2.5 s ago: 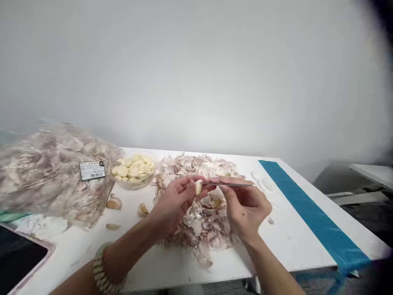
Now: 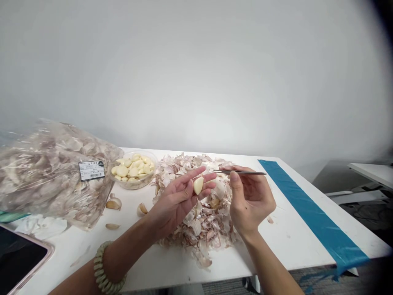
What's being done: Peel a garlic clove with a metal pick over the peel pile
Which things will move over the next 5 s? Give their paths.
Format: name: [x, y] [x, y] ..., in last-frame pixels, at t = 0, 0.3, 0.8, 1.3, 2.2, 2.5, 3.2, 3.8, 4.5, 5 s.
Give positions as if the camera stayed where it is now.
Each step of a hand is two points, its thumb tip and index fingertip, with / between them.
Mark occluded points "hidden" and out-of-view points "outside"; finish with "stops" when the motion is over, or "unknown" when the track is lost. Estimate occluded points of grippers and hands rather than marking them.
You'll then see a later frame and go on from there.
pale garlic clove: [198, 185] [197, 183] [196, 183] [195, 182] [194, 180] [193, 180] [193, 179] [195, 179] [190, 179] [194, 177]
thin metal pick: [240, 172] [238, 170] [238, 173] [228, 182] [227, 187] [227, 187] [228, 181] [229, 175] [234, 172] [224, 178]
left hand: [197, 183]/[205, 168] [195, 180]/[203, 168] [195, 180]/[202, 168] [195, 179]/[196, 173] [196, 180]/[196, 173] [195, 178]/[195, 172] [194, 176]/[194, 172] [191, 175]/[196, 172] [190, 174]/[192, 173] [198, 178]/[197, 169]
right hand: [232, 175]/[236, 169] [234, 173]/[236, 167] [230, 176]/[233, 168] [219, 185]/[224, 179] [215, 189]/[223, 184] [216, 188]/[222, 183] [219, 184]/[222, 181] [222, 176]/[225, 175] [227, 172]/[231, 173] [216, 183]/[218, 176]

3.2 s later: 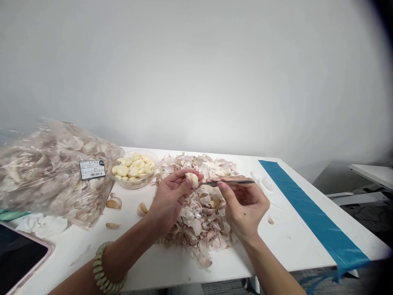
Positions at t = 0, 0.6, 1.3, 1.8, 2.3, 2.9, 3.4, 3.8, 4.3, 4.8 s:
thin metal pick: [228, 182] [230, 176] [234, 173] [224, 179] [224, 180] [225, 182] [226, 181] [231, 177] [230, 179] [226, 186]
left hand: [194, 176]/[194, 172] [192, 175]/[196, 173] [190, 174]/[192, 173] [198, 179]/[198, 169] [200, 180]/[199, 170] [201, 182]/[199, 171] [203, 182]/[200, 170] [201, 182]/[199, 170] [194, 176]/[194, 166] [194, 176]/[196, 167]
right hand: [220, 184]/[223, 181] [222, 177]/[225, 175] [228, 173]/[231, 173] [216, 183]/[218, 177] [217, 184]/[219, 178] [217, 184]/[218, 179] [217, 184]/[220, 179] [223, 179]/[226, 175] [222, 182]/[226, 176] [216, 188]/[220, 181]

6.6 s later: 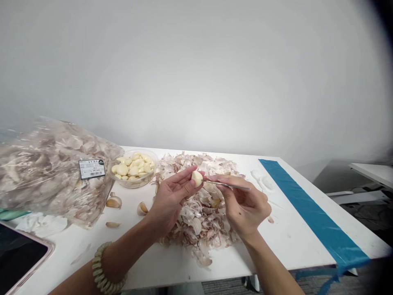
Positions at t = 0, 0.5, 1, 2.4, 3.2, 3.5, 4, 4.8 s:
pale garlic clove: [197, 178] [196, 177] [197, 177] [197, 178] [195, 181] [195, 182] [194, 181] [189, 178]
thin metal pick: [227, 184] [228, 186] [227, 186] [231, 178] [224, 184] [226, 185] [223, 182] [211, 199]
left hand: [198, 179]/[197, 166] [195, 177]/[196, 165] [196, 177]/[197, 166] [196, 178]/[198, 167] [193, 175]/[192, 173] [194, 176]/[193, 174] [191, 175]/[190, 173] [188, 172]/[185, 173]
right hand: [220, 186]/[221, 181] [220, 187]/[222, 181] [219, 187]/[222, 182] [224, 181]/[227, 177] [216, 187]/[218, 180] [218, 186]/[220, 181] [217, 185]/[220, 179] [208, 197]/[202, 193]

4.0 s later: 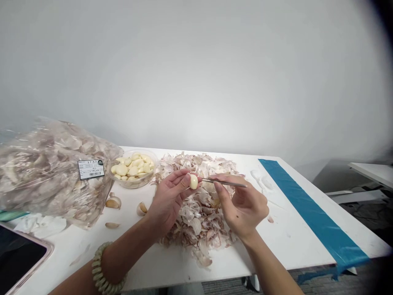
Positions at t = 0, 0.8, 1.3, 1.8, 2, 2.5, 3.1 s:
thin metal pick: [223, 182] [211, 199] [209, 200] [207, 202] [209, 201] [208, 176] [213, 170]
left hand: [191, 175]/[190, 173] [188, 172]/[185, 173] [189, 173]/[185, 174] [188, 173]/[185, 174] [189, 173]/[186, 175] [191, 177]/[187, 172] [162, 160]/[166, 149]
right hand: [217, 185]/[220, 179] [208, 197]/[202, 194] [208, 196]/[200, 195] [208, 196]/[197, 197] [209, 195]/[197, 197] [210, 180]/[206, 176] [210, 176]/[208, 178]

